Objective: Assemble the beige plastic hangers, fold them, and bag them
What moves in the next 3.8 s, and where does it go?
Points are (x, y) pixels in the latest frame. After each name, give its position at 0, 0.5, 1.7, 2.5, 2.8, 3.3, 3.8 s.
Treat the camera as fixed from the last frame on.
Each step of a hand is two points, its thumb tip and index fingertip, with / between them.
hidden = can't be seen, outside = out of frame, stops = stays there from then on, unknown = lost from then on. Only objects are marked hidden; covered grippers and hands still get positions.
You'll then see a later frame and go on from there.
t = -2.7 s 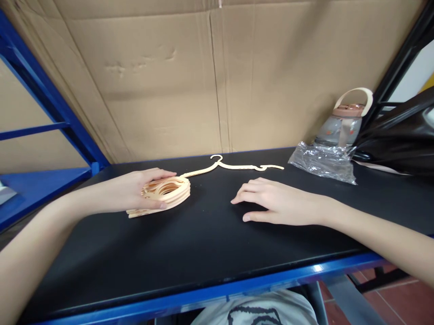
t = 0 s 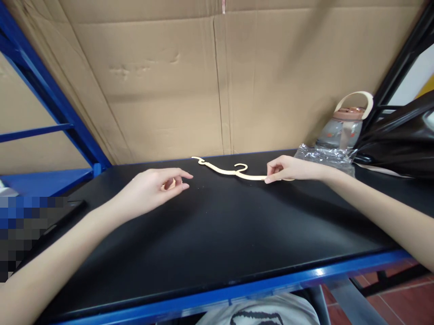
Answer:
beige folding plastic hanger: (238, 173) (241, 192) (240, 219) (242, 206) (243, 205) (231, 192) (240, 204)
left hand: (189, 186)/(190, 182) (208, 206)/(209, 198) (220, 219)/(226, 201) (216, 213)/(209, 200) (215, 211)/(207, 200) (215, 210)/(203, 205) (213, 214)/(212, 218)
right hand: (265, 183)/(273, 182) (277, 201)/(281, 198) (257, 200)/(244, 197) (272, 195)/(256, 182) (273, 194)/(260, 186) (266, 196)/(262, 195) (264, 184)/(260, 188)

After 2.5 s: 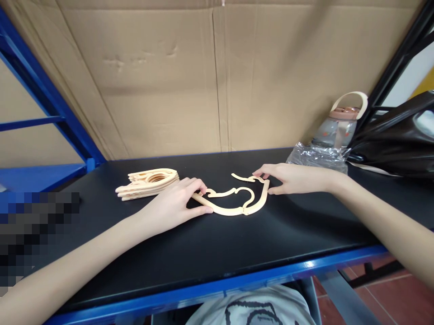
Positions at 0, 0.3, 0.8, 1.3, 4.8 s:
beige folding plastic hanger: (239, 201) (239, 200) (227, 188) (236, 199) (154, 173)
left hand: (213, 208)/(206, 197) (211, 207)/(204, 196) (212, 206)/(199, 201) (210, 210)/(209, 214) (153, 190)/(158, 162)
right hand: (268, 191)/(252, 179) (268, 190)/(256, 183) (262, 193)/(259, 192) (260, 181)/(257, 185) (298, 268)/(287, 262)

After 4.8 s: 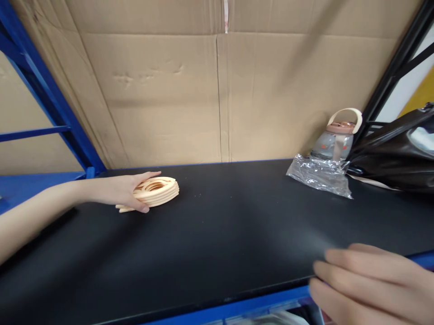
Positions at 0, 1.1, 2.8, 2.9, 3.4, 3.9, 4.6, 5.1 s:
beige folding plastic hanger: (155, 184) (227, 170) (219, 169) stops
stack of folded beige hangers: (153, 196) (227, 178) (217, 180) stops
clear plastic bag: (321, 175) (321, 175) (309, 175) (304, 184) (255, 239) (230, 244) (206, 228) (205, 232)
left hand: (154, 202)/(160, 173) (234, 188)/(233, 157) (178, 256)/(196, 221) (209, 249)/(223, 222) outside/(250, 251) (240, 219)/(248, 205) (223, 195)/(228, 200) (223, 207)/(243, 213)
right hand: (306, 294)/(293, 286) (248, 192)/(249, 193) (309, 198)/(298, 189) (305, 217)/(291, 198) (281, 197)/(269, 201) (263, 209)/(259, 213) (229, 169)/(223, 167) (219, 180)/(214, 164)

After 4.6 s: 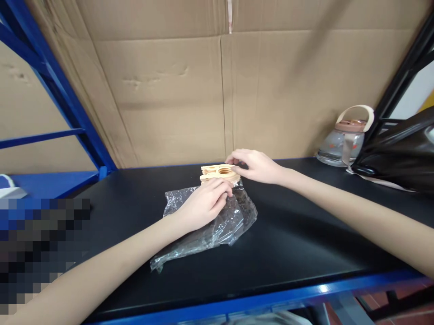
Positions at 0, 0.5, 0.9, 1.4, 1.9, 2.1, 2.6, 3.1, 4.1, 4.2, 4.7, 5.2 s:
beige folding plastic hanger: (220, 169) (220, 167) (248, 167) (259, 192) (239, 205) (229, 205) (222, 209) (218, 214) (221, 209) (221, 209) (217, 209) (214, 208)
clear plastic bag: (209, 226) (208, 229) (207, 230) (210, 229) (208, 233) (209, 242) (209, 242) (209, 242) (216, 240) (215, 240) (217, 238) (218, 234)
left hand: (226, 194)/(231, 199) (226, 206)/(246, 212) (232, 204)/(236, 211) (233, 197)/(235, 199) (235, 200)/(240, 197) (214, 184)/(214, 184) (216, 219)/(214, 206) (214, 232)/(220, 205) (218, 229)/(228, 204) (219, 228)/(229, 205) (228, 227)/(233, 203) (204, 228)/(221, 199)
right hand: (232, 169)/(226, 166) (223, 179)/(218, 163) (251, 177)/(251, 165) (266, 206)/(260, 184) (232, 222)/(242, 198) (239, 219)/(242, 198) (241, 215)/(246, 198) (237, 219)/(243, 202) (241, 212)/(240, 209) (238, 213)/(239, 210) (230, 215)/(233, 211) (237, 210)/(239, 209)

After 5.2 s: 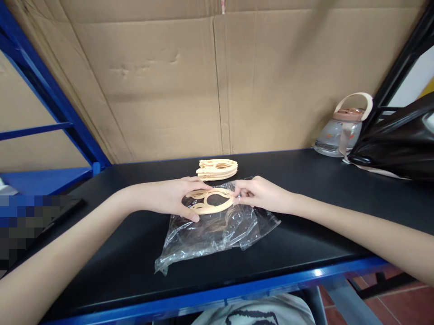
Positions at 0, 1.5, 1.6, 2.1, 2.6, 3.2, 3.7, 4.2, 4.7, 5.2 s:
beige folding plastic hanger: (218, 164) (218, 164) (218, 164) (218, 164) (218, 164) (215, 165) (251, 156) (268, 210) (261, 222) (264, 223)
clear plastic bag: (214, 226) (214, 221) (215, 220) (221, 219) (222, 223) (226, 225) (222, 226) (215, 227) stops
left hand: (200, 220)/(218, 191) (196, 216)/(215, 191) (196, 216)/(214, 191) (195, 173)/(196, 181) (226, 204)/(236, 205) (241, 197)/(253, 206) (244, 193)/(248, 200) (251, 193)/(252, 202) (253, 203)/(253, 210) (251, 227)/(264, 232)
right hand: (234, 202)/(236, 201) (237, 206)/(227, 202) (237, 206)/(228, 201) (253, 168)/(250, 173) (218, 178)/(211, 146) (216, 176)/(209, 150) (249, 168)/(248, 150) (278, 234)/(257, 207) (276, 237)/(249, 219) (288, 231)/(270, 213)

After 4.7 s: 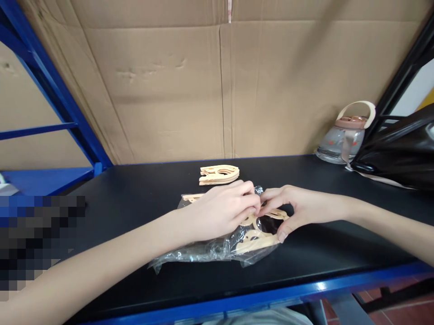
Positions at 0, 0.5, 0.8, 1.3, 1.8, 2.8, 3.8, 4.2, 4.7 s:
beige folding plastic hanger: (264, 229) (267, 231) (264, 228) (259, 231) (233, 246) (215, 251) (215, 251) (215, 251) hidden
clear plastic bag: (214, 235) (217, 234) (215, 235) (217, 236) (221, 237) (221, 239) (224, 237) (224, 237) (227, 233)
left hand: (256, 209)/(255, 216) (254, 234)/(267, 239) (253, 240)/(248, 245) (256, 236)/(245, 240) (260, 225)/(259, 234) (263, 222)/(264, 224) (251, 259)/(263, 233) (225, 190)/(232, 184) (262, 291)/(250, 276)
right hand: (279, 246)/(251, 225) (292, 240)/(272, 220) (283, 231)/(278, 229) (278, 233)/(272, 232) (265, 249)/(259, 247) (265, 243)/(257, 228) (286, 269)/(273, 253) (294, 263)/(282, 257) (288, 262)/(280, 267)

